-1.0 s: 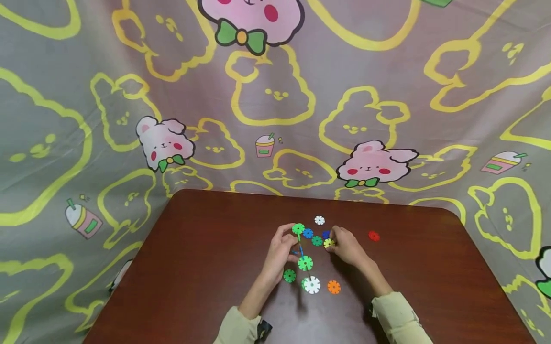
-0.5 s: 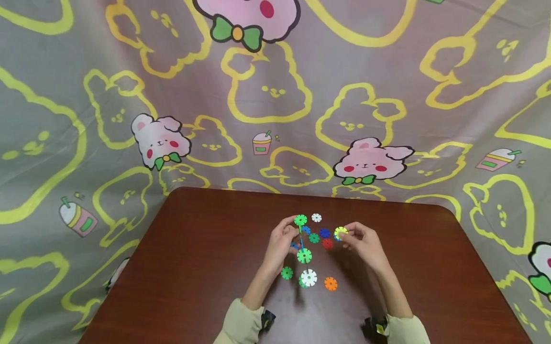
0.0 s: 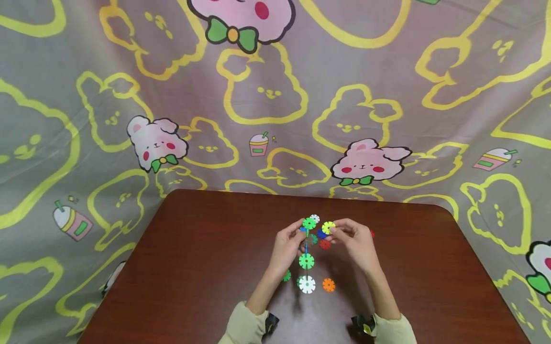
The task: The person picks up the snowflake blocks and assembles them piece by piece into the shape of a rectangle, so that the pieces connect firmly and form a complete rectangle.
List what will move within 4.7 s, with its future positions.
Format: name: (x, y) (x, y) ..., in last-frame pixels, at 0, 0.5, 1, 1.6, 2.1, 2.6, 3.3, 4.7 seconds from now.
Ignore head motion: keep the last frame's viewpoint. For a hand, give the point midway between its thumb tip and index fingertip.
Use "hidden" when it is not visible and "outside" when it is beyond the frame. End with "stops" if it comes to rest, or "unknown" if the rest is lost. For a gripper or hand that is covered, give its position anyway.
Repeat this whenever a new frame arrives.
multicolored snowflake block chain: (307, 255) (309, 258) (311, 259) (311, 257) (305, 259) (306, 263) (305, 264) (295, 263)
yellow snowflake block: (328, 227) (326, 226) (329, 222) (325, 224) (321, 225) (317, 229) (314, 229) (303, 227)
right hand: (331, 229) (327, 228) (332, 226) (326, 228) (319, 232) (317, 234) (316, 235) (330, 233)

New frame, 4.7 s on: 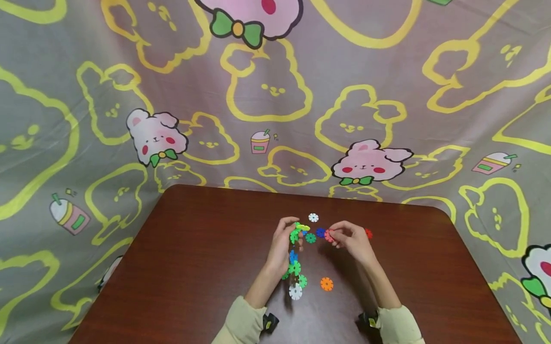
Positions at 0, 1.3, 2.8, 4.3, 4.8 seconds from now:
red snowflake block: (330, 235) (322, 235) (313, 228) stops
left hand: (298, 223) (310, 226) (305, 229) (309, 230) (309, 232)

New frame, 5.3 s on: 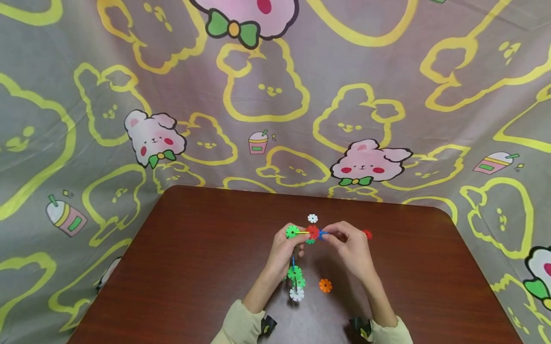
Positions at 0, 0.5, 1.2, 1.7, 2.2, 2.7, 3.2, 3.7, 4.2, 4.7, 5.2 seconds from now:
light blue snowflake block: (324, 233) (323, 233) (321, 230) (327, 231) (326, 232) (326, 234) (322, 233) (340, 227) (320, 231) (324, 230) (325, 231)
right hand: (323, 235) (323, 235) (327, 229) (322, 235) (323, 238) (324, 238) (323, 238) (338, 233) (320, 236) stops

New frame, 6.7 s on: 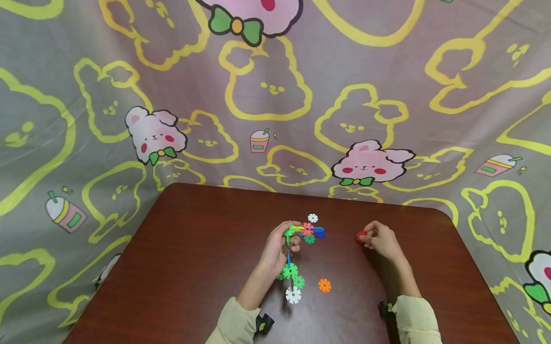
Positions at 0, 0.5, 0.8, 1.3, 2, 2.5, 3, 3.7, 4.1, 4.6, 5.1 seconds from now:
multicolored snowflake block chain: (289, 263) (291, 264) (291, 264) (291, 264) (291, 264) (294, 265) (316, 267) (311, 273) (313, 266) (305, 251) (305, 257)
yellow snowflake block: (298, 228) (300, 229) (300, 231) (300, 230) (301, 230) (302, 230) (314, 234) hidden hidden (286, 240) (283, 241)
red snowflake block: (307, 228) (310, 230) (310, 231) (309, 231) (310, 230) (310, 230) (322, 230) (313, 244) (302, 238) (287, 231) (287, 231)
light blue snowflake block: (317, 229) (319, 231) (319, 232) (319, 232) (319, 231) (320, 230) (331, 227) (318, 235) (313, 239) (288, 221) (286, 222)
red snowflake block: (362, 236) (346, 235) (339, 234) (332, 233) (330, 231) (329, 229) (340, 222) (323, 227) (315, 228) (287, 212) (286, 212)
left hand: (296, 223) (298, 225) (299, 225) (298, 225) (298, 225) (300, 226) (312, 229) (316, 231) (313, 231) (288, 216) (286, 216)
right hand: (363, 236) (349, 232) (342, 231) (337, 231) (333, 230) (333, 226) (342, 219) (327, 224) (319, 226) (323, 227) (326, 229)

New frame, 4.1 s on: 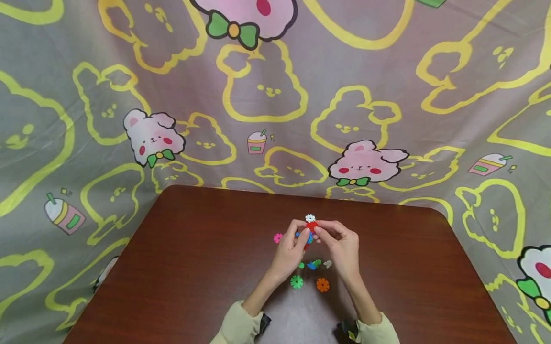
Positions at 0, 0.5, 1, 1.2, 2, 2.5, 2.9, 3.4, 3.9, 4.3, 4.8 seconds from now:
multicolored snowflake block chain: (311, 265) (302, 250) (303, 255) (306, 259) (311, 256) (315, 260) (314, 260) (314, 259) (314, 259) (301, 246) (295, 236)
red snowflake block: (299, 237) (284, 230) (284, 231) (287, 232) (294, 237) (300, 241) (302, 243) (302, 242) (300, 243) (279, 230) (264, 228)
light blue snowflake block: (310, 238) (285, 221) (283, 221) (286, 223) (294, 228) (301, 233) (302, 234) (302, 235) (300, 233) (277, 220) (272, 220)
red snowflake block: (312, 226) (285, 211) (284, 212) (287, 214) (293, 218) (301, 223) (303, 226) (302, 225) (300, 224) (275, 211) (263, 209)
dark blue snowflake block: hidden (317, 234) (321, 233) (326, 227) (318, 221) (316, 221) (316, 222) (311, 225) (311, 225) (287, 211) (275, 208)
left hand: (310, 231) (285, 216) (283, 216) (287, 217) (294, 221) (302, 227) (303, 228) (302, 230) (300, 228) (275, 213) (271, 211)
right hand: (316, 225) (320, 227) (323, 229) (329, 225) (321, 216) (320, 219) (319, 220) (313, 222) (317, 218) (325, 220) (310, 220)

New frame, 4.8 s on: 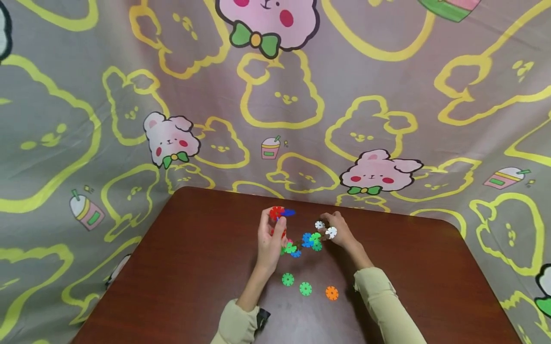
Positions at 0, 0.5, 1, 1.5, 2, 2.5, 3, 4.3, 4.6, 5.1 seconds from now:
multicolored snowflake block chain: (308, 242) (308, 241) (318, 253) (322, 256) (324, 258) (327, 261) (329, 264) (322, 259) stops
red snowflake block: (277, 232) (276, 232) (283, 235) (290, 238) (293, 242) (297, 246) (299, 245) (294, 246) stops
light blue snowflake block: (285, 225) (279, 225) (287, 228) (295, 232) (298, 235) (301, 238) (302, 238) hidden hidden hidden
red snowflake block: (276, 213) (279, 215) (286, 219) (293, 223) (297, 226) (301, 230) (301, 230) (288, 225) stops
dark blue snowflake block: (288, 213) (290, 216) (298, 219) (305, 226) (309, 228) (312, 232) (312, 232) (300, 225) stops
white snowflake block: (319, 225) (329, 221) (341, 219) (336, 223) (326, 230) (326, 232) (325, 233) (311, 226) stops
teal green snowflake block: (317, 247) (317, 247) (317, 247) (317, 247) (317, 247) (317, 247) (317, 247) (317, 247) (317, 244) (327, 229)
left hand: (285, 215) (289, 216) (298, 221) (307, 227) (310, 227) (314, 232) (315, 234) (302, 226) stops
right hand: (320, 226) (331, 221) (343, 215) (338, 221) (327, 228) (326, 230) (324, 232) (328, 235) (316, 248) (326, 233)

